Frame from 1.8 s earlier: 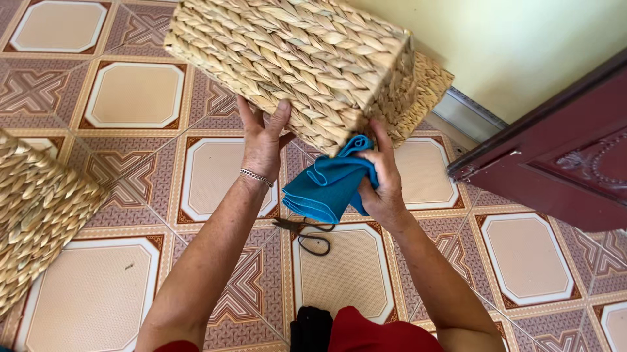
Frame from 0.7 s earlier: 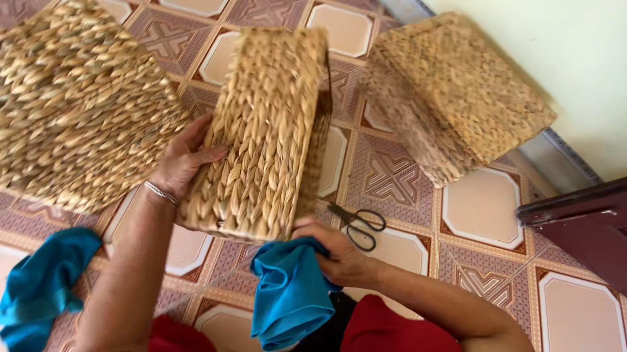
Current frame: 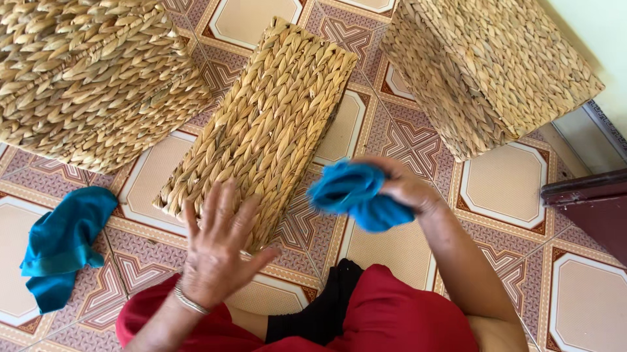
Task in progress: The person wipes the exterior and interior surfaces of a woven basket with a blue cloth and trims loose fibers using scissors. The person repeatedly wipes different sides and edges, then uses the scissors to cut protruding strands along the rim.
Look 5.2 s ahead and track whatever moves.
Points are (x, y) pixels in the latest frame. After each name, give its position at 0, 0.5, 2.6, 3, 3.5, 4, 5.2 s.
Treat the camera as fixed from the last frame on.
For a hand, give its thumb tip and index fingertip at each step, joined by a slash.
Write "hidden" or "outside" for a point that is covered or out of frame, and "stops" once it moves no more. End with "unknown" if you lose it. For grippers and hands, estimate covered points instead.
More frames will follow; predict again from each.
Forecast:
small woven basket: (260, 137) (238, 134) (244, 122) (227, 147) (242, 120) (231, 142) (207, 153)
folded blue cloth: (358, 196) (391, 69) (158, 189) (292, 43) (154, 225) (229, 104) (302, 62)
left hand: (271, 245)/(250, 195) (196, 239)/(208, 207) (185, 229)/(135, 201) (185, 230)/(132, 197) (192, 224)/(140, 195) (183, 230)/(135, 201) (190, 238)/(118, 215)
right hand: (366, 185)/(350, 162) (392, 82)/(414, 47) (196, 199)/(180, 188) (313, 52)/(306, 24) (190, 222)/(162, 220) (261, 129)/(246, 106) (338, 88)/(313, 51)

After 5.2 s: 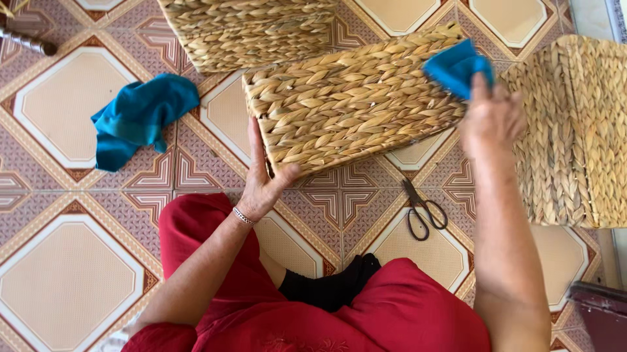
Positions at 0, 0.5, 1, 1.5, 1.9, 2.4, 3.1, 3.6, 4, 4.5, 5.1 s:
small woven basket: (353, 103) (372, 109) (373, 118) (378, 128) (369, 126) (365, 122) (362, 112) stops
folded blue cloth: (458, 68) (290, 130) (377, 86) (393, 103) stops
black metal scissors: (421, 207) (421, 207) (421, 207) (421, 207) (421, 213) (421, 221) (381, 209) (365, 203) stops
left hand: (296, 167)/(250, 116) (301, 176)/(285, 137) (324, 168)/(329, 156) (325, 166)/(334, 158) (317, 164)/(322, 162) (318, 158)/(317, 154) (277, 148)/(259, 123) (296, 175)/(256, 126) (297, 177)/(255, 125) (302, 178)/(257, 125) (304, 177)/(255, 127)
right hand: (477, 108)/(480, 63) (327, 151)/(299, 141) (392, 124)/(389, 86) (458, 137)/(464, 130) (416, 225)/(425, 208) (424, 235)/(434, 220) (389, 229)/(386, 197) (369, 219)/(363, 186) (369, 219)/(363, 185) (368, 214)/(362, 182) (368, 210)/(362, 181)

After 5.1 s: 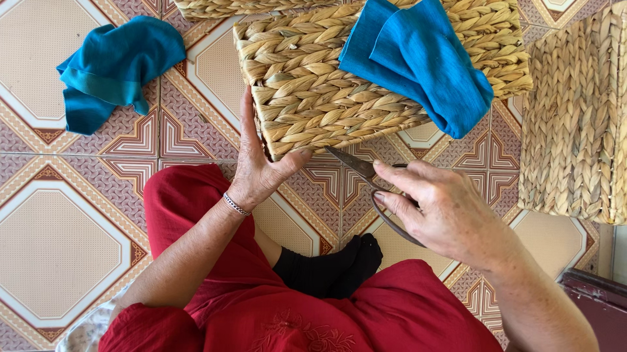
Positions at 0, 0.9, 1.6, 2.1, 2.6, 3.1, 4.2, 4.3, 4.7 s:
small woven basket: (377, 76) (375, 72) (383, 83) (381, 62) (381, 71) (398, 67) (258, 74) (256, 74) (260, 85)
folded blue cloth: (418, 63) (418, 63) (418, 63) (418, 63) outside (287, 79) (439, 100) (458, 77) (256, 100)
black metal scissors: (377, 184) (360, 169) (388, 196) (421, 209) stops
left hand: (305, 154)/(246, 86) (303, 146)/(244, 75) (328, 133)/(345, 131) (331, 144)/(348, 132) (322, 155)/(336, 136) (321, 154)/(328, 146) (123, 96)/(95, 66) (120, 103)/(89, 73) (113, 107)/(90, 73)
right hand: (380, 200)/(376, 165) (369, 194)/(376, 157) (394, 212)/(397, 192) (449, 119)/(513, 76) (503, 47)/(516, 3) (314, 123)/(299, 91) (434, 121)/(451, 77) (454, 104)/(472, 59) (292, 143)/(275, 115)

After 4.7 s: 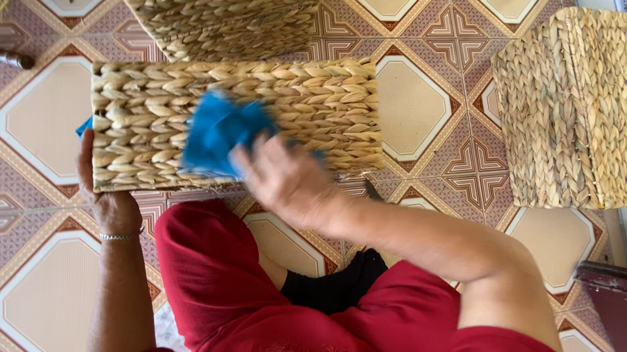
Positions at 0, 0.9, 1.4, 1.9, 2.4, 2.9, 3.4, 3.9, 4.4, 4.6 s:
small woven basket: (235, 125) (235, 119) (229, 123) (237, 127) (307, 127) (330, 136) (328, 135) (333, 134) (339, 130) (339, 135)
folded blue cloth: (227, 135) (230, 131) (396, 88) (392, 96) (460, 95) (456, 102) (430, 115) (397, 111) (275, 196) (350, 117)
left hand: (106, 157)/(87, 132) (118, 151)/(93, 130) (116, 155)/(92, 131) (108, 138)/(128, 126) (238, 202)/(208, 161) (293, 229)/(243, 193) (303, 224)/(273, 187) (250, 180)/(247, 168) (246, 166)/(249, 152) (244, 162)/(244, 152)
right hand: (263, 168)/(245, 146) (267, 152)/(245, 137) (404, 98)/(403, 85) (386, 103)/(387, 92) (456, 104)/(462, 82) (468, 119)/(485, 93) (429, 144)/(438, 121) (423, 136)/(412, 117) (303, 210)/(291, 195) (378, 138)/(369, 134)

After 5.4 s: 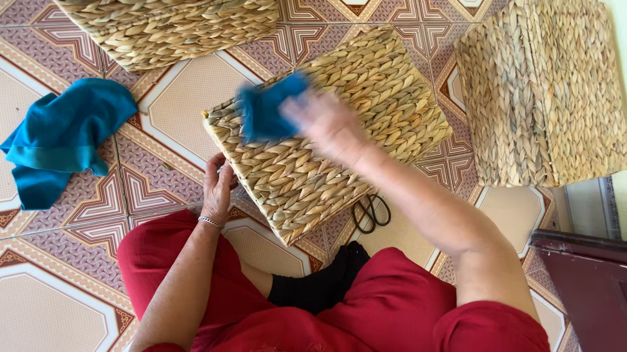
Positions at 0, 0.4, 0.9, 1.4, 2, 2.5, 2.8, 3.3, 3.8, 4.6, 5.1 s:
small woven basket: (326, 135) (325, 137) (314, 134) (319, 119) (319, 125) (316, 133) (323, 131) (317, 132) (325, 124) (323, 125) (320, 129)
folded blue cloth: (271, 108) (325, 69) (401, 103) (278, 214) (264, 204) (416, 83) (259, 126) (400, 75) (230, 216) (257, 227) (406, 76)
left hand: (226, 163)/(226, 155) (226, 167)/(226, 158) (223, 164)/(223, 156) (218, 164)/(218, 154) (221, 163)/(222, 153) (223, 163)/(224, 155) (222, 167)/(226, 165) (225, 160)/(227, 156) (226, 161)/(231, 151) (226, 157)/(242, 150) (231, 157)/(243, 148)
right hand: (301, 118)/(301, 110) (335, 110)/(334, 72) (411, 133)/(417, 107) (326, 217)/(302, 210) (308, 226)/(286, 208) (423, 100)/(435, 76) (291, 161)/(276, 141) (410, 96)/(419, 67) (273, 224)/(241, 214) (305, 227)/(279, 219) (396, 114)/(410, 87)

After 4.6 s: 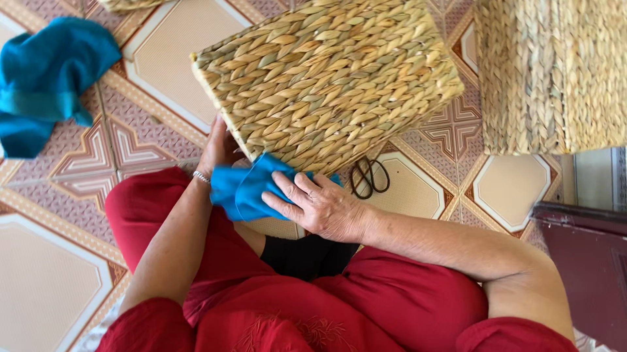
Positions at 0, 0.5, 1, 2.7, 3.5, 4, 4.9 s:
folded blue cloth: (253, 189) (426, 31) (305, 29) (304, 116) (374, 94) (262, 207) (249, 182)
right hand: (304, 191)/(277, 182) (410, 75)/(429, 45) (337, 33)/(339, 43) (347, 120)/(330, 111) (401, 111)/(398, 95) (311, 198)/(290, 179) (288, 164)/(259, 153)

